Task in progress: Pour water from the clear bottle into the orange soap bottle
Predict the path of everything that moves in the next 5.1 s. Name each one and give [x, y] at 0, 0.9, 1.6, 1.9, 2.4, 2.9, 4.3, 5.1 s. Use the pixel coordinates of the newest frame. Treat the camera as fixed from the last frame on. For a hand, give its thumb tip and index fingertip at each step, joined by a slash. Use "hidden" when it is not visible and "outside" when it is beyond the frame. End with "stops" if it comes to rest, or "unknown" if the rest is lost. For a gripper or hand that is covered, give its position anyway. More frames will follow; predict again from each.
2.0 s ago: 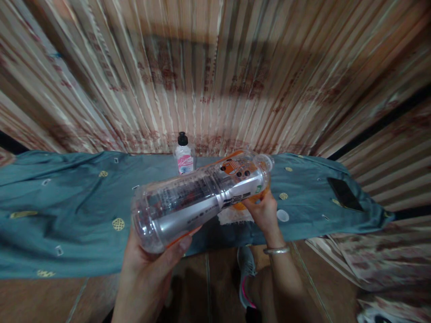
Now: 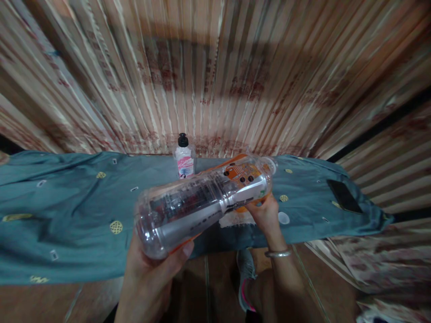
left hand: [194, 229]/[162, 195] [192, 232]/[161, 195] [193, 232]/[169, 199] stops

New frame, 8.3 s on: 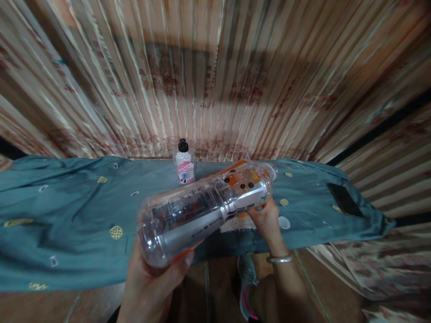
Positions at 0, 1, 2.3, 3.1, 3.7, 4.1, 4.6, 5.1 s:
left hand: [191, 244]/[164, 204] [195, 243]/[164, 203] [191, 249]/[161, 213] [192, 247]/[162, 212] [191, 249]/[165, 216] [193, 250]/[168, 217] [192, 249]/[167, 214] [194, 251]/[169, 219]

